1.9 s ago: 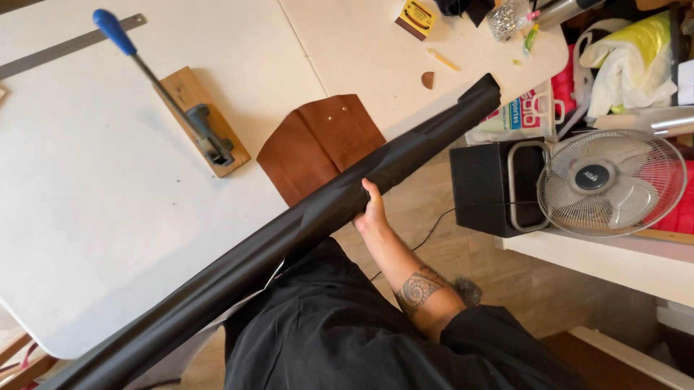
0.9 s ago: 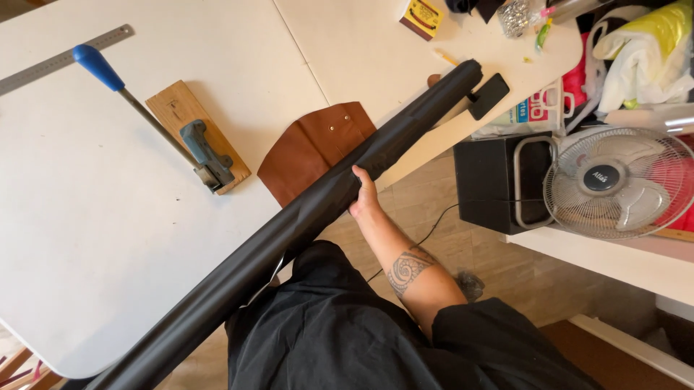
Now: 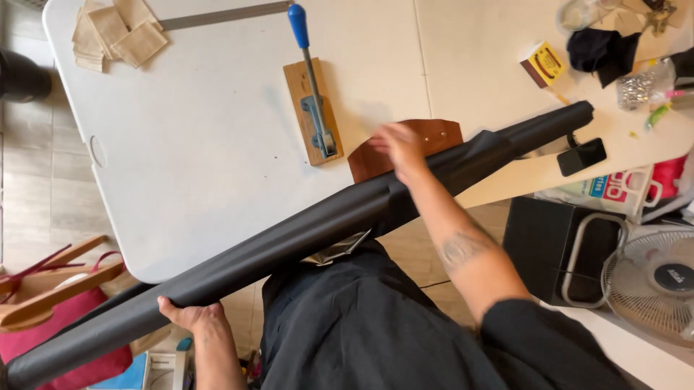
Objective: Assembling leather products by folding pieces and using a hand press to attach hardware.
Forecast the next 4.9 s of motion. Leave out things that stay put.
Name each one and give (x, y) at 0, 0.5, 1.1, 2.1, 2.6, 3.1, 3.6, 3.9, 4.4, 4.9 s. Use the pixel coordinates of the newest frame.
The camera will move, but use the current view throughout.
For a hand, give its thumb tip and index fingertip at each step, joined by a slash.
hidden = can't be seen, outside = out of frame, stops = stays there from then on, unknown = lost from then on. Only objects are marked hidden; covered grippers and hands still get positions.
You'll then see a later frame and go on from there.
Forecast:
roll of black and silver fabric: (309, 230) (333, 205) (330, 188) (300, 116) (313, 92) (290, 93) (323, 110) (325, 115) (389, 105) (416, 106)
blue-handled hand press on wooden base: (314, 115) (333, 97) (480, 59) (478, 43) stops
black smartphone: (581, 157) (581, 157) (581, 157) (581, 157) (581, 157) (581, 157) (581, 157) (581, 157) (581, 157) (607, 162)
left hand: (158, 299)/(170, 280) (159, 267)/(174, 254) (180, 210)/(188, 198) (184, 99)/(192, 119) (191, 143)/(193, 147) (210, 205)/(202, 194) (249, 127)/(243, 80) (249, 125)/(241, 81) (382, 119)/(374, 84) (422, 131)/(429, 95)
right hand: (383, 128)/(379, 129) (331, 102)/(330, 107) (481, 39)/(484, 51) (346, 131)/(339, 89) (344, 109)/(337, 75) (330, 107)/(322, 87) (354, 129)/(333, 107) (417, 198)/(429, 187) (554, 153)/(583, 181) (590, 159)/(607, 173)

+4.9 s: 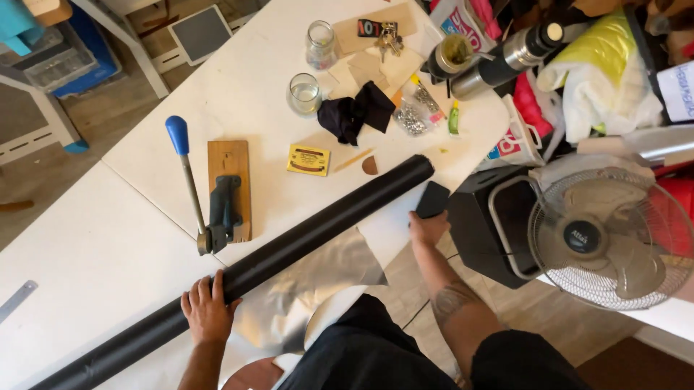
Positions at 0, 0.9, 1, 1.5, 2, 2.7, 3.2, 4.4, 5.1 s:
roll of black and silver fabric: (211, 290) (202, 298) (200, 294) (198, 313) (164, 360) (165, 313) (177, 316) (203, 290) (196, 301)
black smartphone: (433, 200) (365, 83) (347, 86) stops
left hand: (237, 300)/(217, 272) (232, 302)/(211, 279) (228, 295)/(210, 277) (244, 323)/(225, 305) (162, 380)/(155, 377) (156, 327)/(153, 322) (140, 339)/(141, 335) (157, 334)/(149, 310) (203, 369)/(187, 347)
right hand: (411, 212)/(438, 210) (354, 118)/(358, 102) (341, 160)/(339, 148) (276, 303)/(260, 292) (294, 324)/(267, 303) (305, 287)/(287, 264) (306, 291)/(291, 273) (308, 265)/(285, 246) (310, 281)/(297, 257)

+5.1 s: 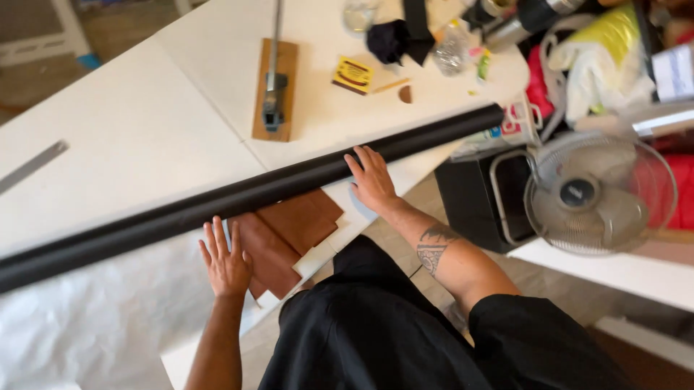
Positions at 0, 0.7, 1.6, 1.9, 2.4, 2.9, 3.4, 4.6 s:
roll of black and silver fabric: (233, 200) (259, 199) (259, 199) (259, 199) (259, 199) (259, 199) (259, 199) (191, 201)
white paper pattern template: (437, 7) (437, 7) outside outside outside (358, 131) (170, 265) (205, 352)
left hand: (243, 254)/(235, 223) (344, 212)/(341, 185) (363, 203)/(356, 182) (359, 212)/(352, 191) (349, 252)/(341, 233) (316, 337)/(303, 321) (277, 382)/(251, 384) (123, 372)/(86, 354)
right hand: (354, 183)/(347, 156) outside/(448, 4) (444, 9)/(444, 9) outside outside (397, 114)/(395, 111) (212, 236)/(226, 230) (234, 306)/(231, 303)

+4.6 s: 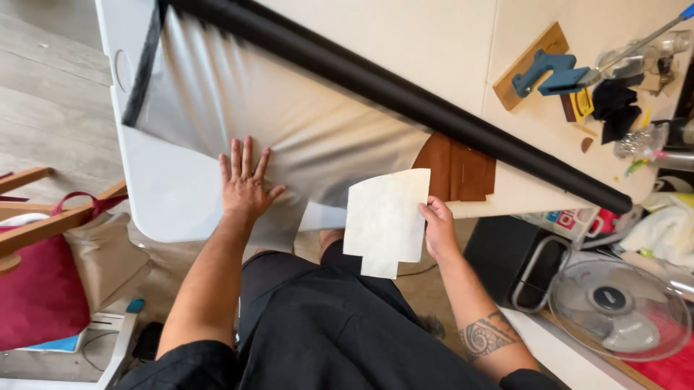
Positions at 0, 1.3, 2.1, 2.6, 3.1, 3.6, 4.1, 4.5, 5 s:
roll of black and silver fabric: (401, 95) (417, 59) (432, 71) (441, 91) (430, 86) (431, 89) (423, 77) (421, 79) (395, 95)
white paper pattern template: (386, 220) (402, 94) (428, 108) (479, 160) (502, 162) (496, 176) (419, 197) (399, 140) (401, 148)
left hand: (287, 187)/(267, 149) (286, 215)/(267, 176) (268, 223)/(219, 236) (278, 198)/(215, 201) outside (311, 48)/(258, 17) (230, 149)/(187, 152) (230, 159)/(188, 149) (212, 204)/(177, 194)
right hand: (420, 202)/(419, 198) (430, 69)/(432, 70) (459, 99)/(459, 89) (514, 169)/(515, 174) (530, 172)/(538, 186) (531, 174)/(536, 183) (411, 153)/(407, 151) (406, 93)/(390, 86) (386, 94)/(398, 58)

